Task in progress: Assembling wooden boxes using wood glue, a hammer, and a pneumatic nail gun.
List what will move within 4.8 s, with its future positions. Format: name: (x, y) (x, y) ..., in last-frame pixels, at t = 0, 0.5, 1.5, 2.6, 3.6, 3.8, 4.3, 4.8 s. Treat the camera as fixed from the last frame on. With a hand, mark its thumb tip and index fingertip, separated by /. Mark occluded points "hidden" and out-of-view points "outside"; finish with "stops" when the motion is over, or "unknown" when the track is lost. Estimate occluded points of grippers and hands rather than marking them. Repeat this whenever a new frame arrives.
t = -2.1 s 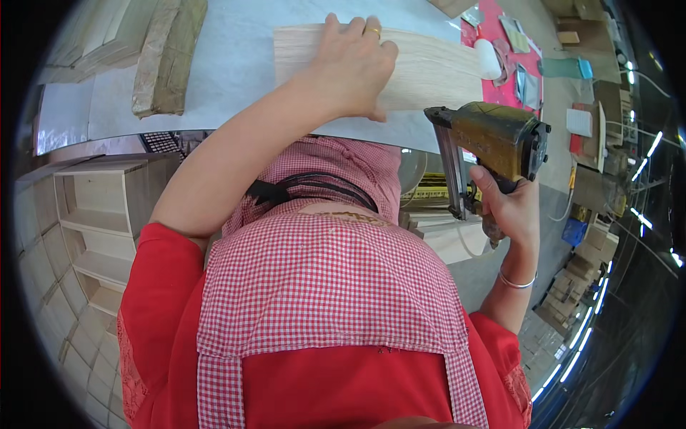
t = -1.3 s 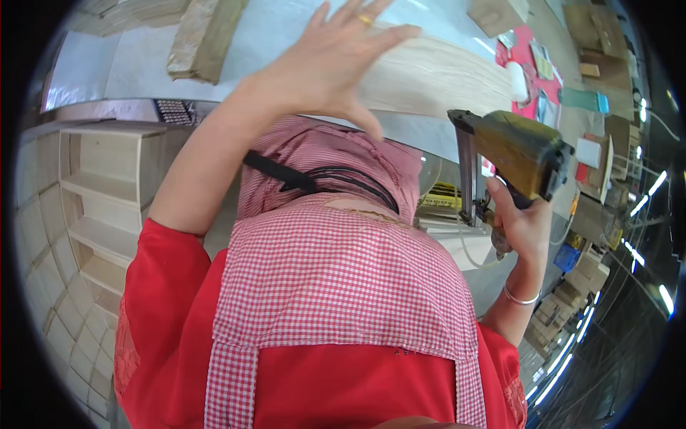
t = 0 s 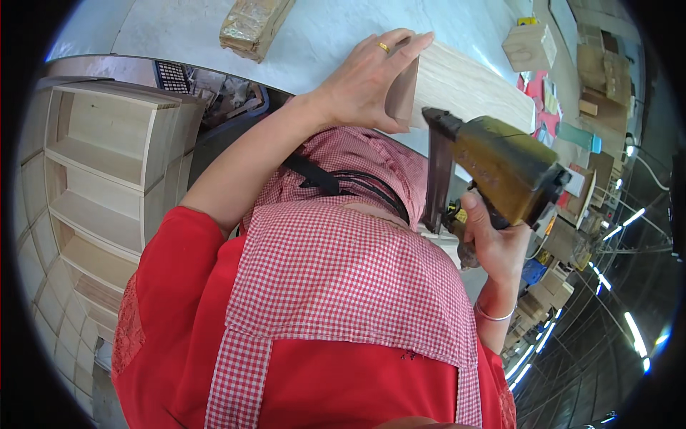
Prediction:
open wooden box: (466, 94) (450, 75) (460, 83) outside (90, 105) (59, 165) (67, 125) (74, 138)
pneumatic nail gun: (498, 174) (499, 126) (560, 181) (520, 174) stops
left hand: (399, 122)/(432, 43) (401, 125)/(418, 32) (396, 84)/(349, 35) (258, 79)/(251, 56) (70, 154)/(72, 147) (53, 189)/(57, 176) (43, 155)/(49, 149) (80, 192)/(37, 194)
right hand: (469, 193)/(479, 179) (472, 149)/(479, 148) (543, 185)/(554, 178) (464, 115)/(475, 107) (470, 127)/(479, 121) (460, 111)/(468, 106) (470, 126)/(472, 125) (464, 132)/(467, 130)

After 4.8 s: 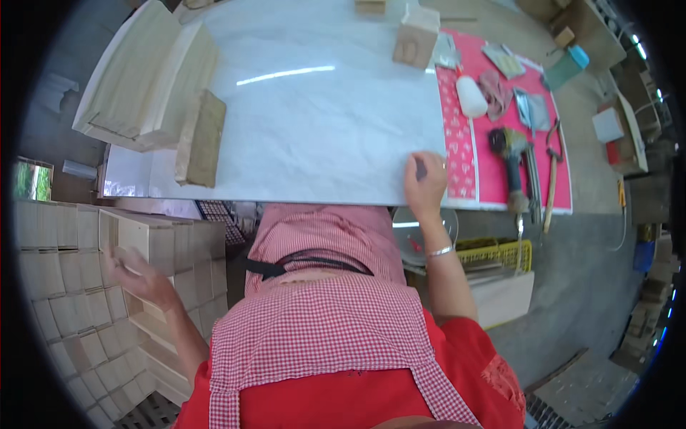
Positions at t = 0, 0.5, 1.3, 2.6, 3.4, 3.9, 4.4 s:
long wooden plank: hidden hidden (176, 78) (236, 149) (237, 149) (245, 147) (251, 146)
small square wooden panel: hidden (416, 44) (433, 105) (352, 154) (374, 160) (339, 153) (336, 150)
left hand: (127, 254)/(107, 248) (223, 170)/(209, 145) (173, 93)/(164, 94) (346, 192)/(358, 161) (317, 154)/(314, 111) (320, 174)/(323, 114) (326, 175)/(331, 116)
right hand: (411, 160)/(415, 156) (402, 51)/(449, 47) (405, 113)/(457, 96) (357, 178)/(358, 159) (369, 171)/(375, 158) (333, 173)/(348, 131) (328, 174)/(345, 130)

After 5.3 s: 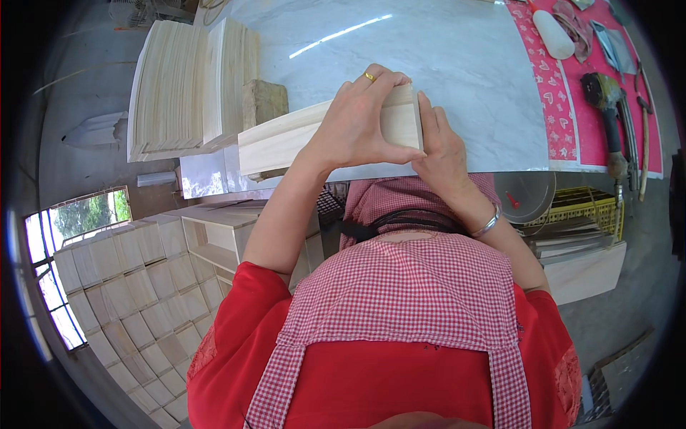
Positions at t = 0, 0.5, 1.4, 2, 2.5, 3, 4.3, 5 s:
pneumatic nail gun: (609, 110) (609, 110) (609, 110) (609, 110) (609, 110) (609, 110) (599, 96) (517, 129)
small square wooden panel: (417, 119) (417, 117) (417, 113) (410, 121) (408, 118) (411, 116) (410, 123) (440, 104)
left hand: (411, 150)/(403, 81) (411, 151)/(401, 82) (407, 146)/(400, 79) (396, 156)/(391, 93) (400, 145)/(396, 86) (399, 147)/(397, 86) (405, 151)/(399, 88) (430, 144)/(417, 75)
right hand: (415, 140)/(424, 92) (412, 145)/(420, 81) (421, 156)/(420, 139) (412, 152)/(413, 90) (396, 170)/(414, 106) (415, 204)/(420, 144) (599, 116)/(608, 100) (532, 172)/(530, 114)

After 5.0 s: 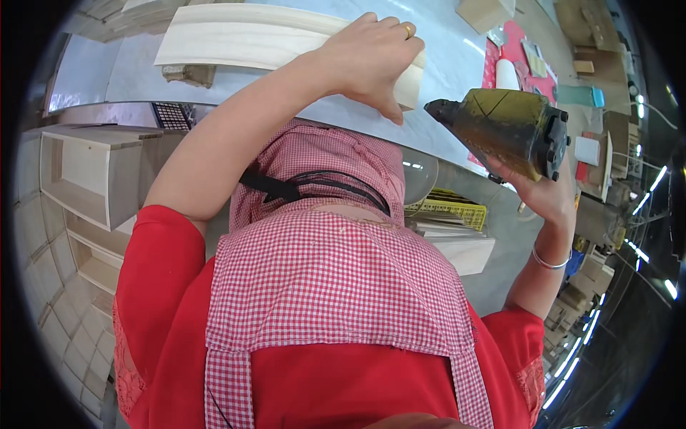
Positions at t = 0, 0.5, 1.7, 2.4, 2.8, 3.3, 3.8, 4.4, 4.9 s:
pneumatic nail gun: (509, 134) (501, 125) (502, 69) (531, 120) (512, 147) stops
long wooden plank: (289, 45) (290, 45) (289, 48) (300, 48) outside (340, 55) (339, 58) stops
small square wooden panel: (419, 80) (423, 79) (422, 84) (399, 106) (363, 82) hidden hidden hidden (218, 67)
small square wooden panel: hidden hidden hidden hidden hidden (478, 13) (505, 41) (476, 107) (448, 125)
left hand: (388, 108)/(413, 48) (393, 106)/(416, 49) (400, 108)/(395, 53) (349, 57)/(340, 25) outside (286, 76)/(290, 73) (297, 129)/(303, 128) (470, 103)/(463, 85) (401, 121)/(422, 74)
right hand: (492, 165)/(504, 127) (491, 162)/(499, 124) (493, 100)/(501, 78) (520, 147)/(526, 126) (501, 162)/(521, 149) (467, 21)/(512, 42) (501, 36)/(501, 38) (489, 130)/(475, 101) (440, 132)/(441, 126)

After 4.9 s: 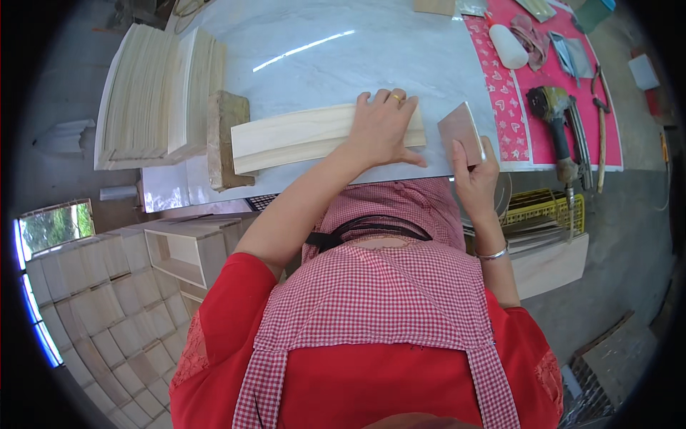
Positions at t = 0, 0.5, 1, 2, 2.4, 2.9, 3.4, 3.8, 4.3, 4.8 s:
pneumatic nail gun: (558, 120) (558, 120) (558, 120) (558, 120) (558, 120) (558, 120) (558, 120) (558, 120) (556, 119) (575, 109)
small square wooden panel: (461, 136) (425, 126) (416, 124) (421, 127) (423, 123) (420, 122) (421, 124) (423, 120) (431, 123) (440, 114)
left hand: (420, 152)/(415, 98) (408, 166)/(409, 98) unknown
right hand: (457, 147)/(458, 139) (418, 144)/(429, 107) (410, 147)/(424, 108) (412, 145)/(428, 106) (432, 148)/(431, 113) (421, 153)/(422, 119) (427, 142)/(423, 102) (424, 193)/(434, 134) (557, 133)/(572, 129) (570, 124)/(578, 112)

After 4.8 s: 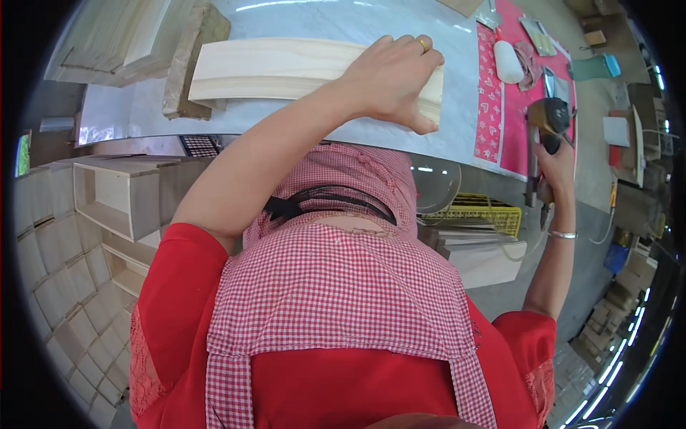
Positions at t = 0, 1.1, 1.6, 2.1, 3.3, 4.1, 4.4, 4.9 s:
pneumatic nail gun: (549, 134) (519, 132) (522, 84) (513, 76) (539, 139) stops
long wooden plank: (319, 73) (316, 68) (315, 72) (315, 76) (341, 107) (362, 96) (362, 105) (362, 105)
small square wooden panel: (209, 104) (202, 108) (198, 102) (199, 96) (229, 83) (243, 76) stops
small square wooden panel: (442, 94) (432, 92) (429, 88) (428, 87) (455, 79) (440, 97) (444, 93) (444, 93)
white glue bottle with red nozzle: (507, 61) (507, 61) (507, 61) (507, 61) (508, 59) (479, 43) (315, 71) (284, 68)
left hand: (424, 121)/(434, 64) (423, 124)/(435, 66) (429, 129)/(417, 71) (429, 132)/(417, 72) (369, 129)/(365, 92) (392, 120)/(386, 78) (385, 116)/(376, 74) (391, 113)/(381, 68)
right hand: (541, 144)/(549, 137) (513, 163)/(525, 131) (518, 114)/(523, 86) (514, 109)/(521, 80) (506, 73)/(527, 72) (507, 54)/(526, 39) (341, 70)/(365, 22) (311, 73)/(334, 23)

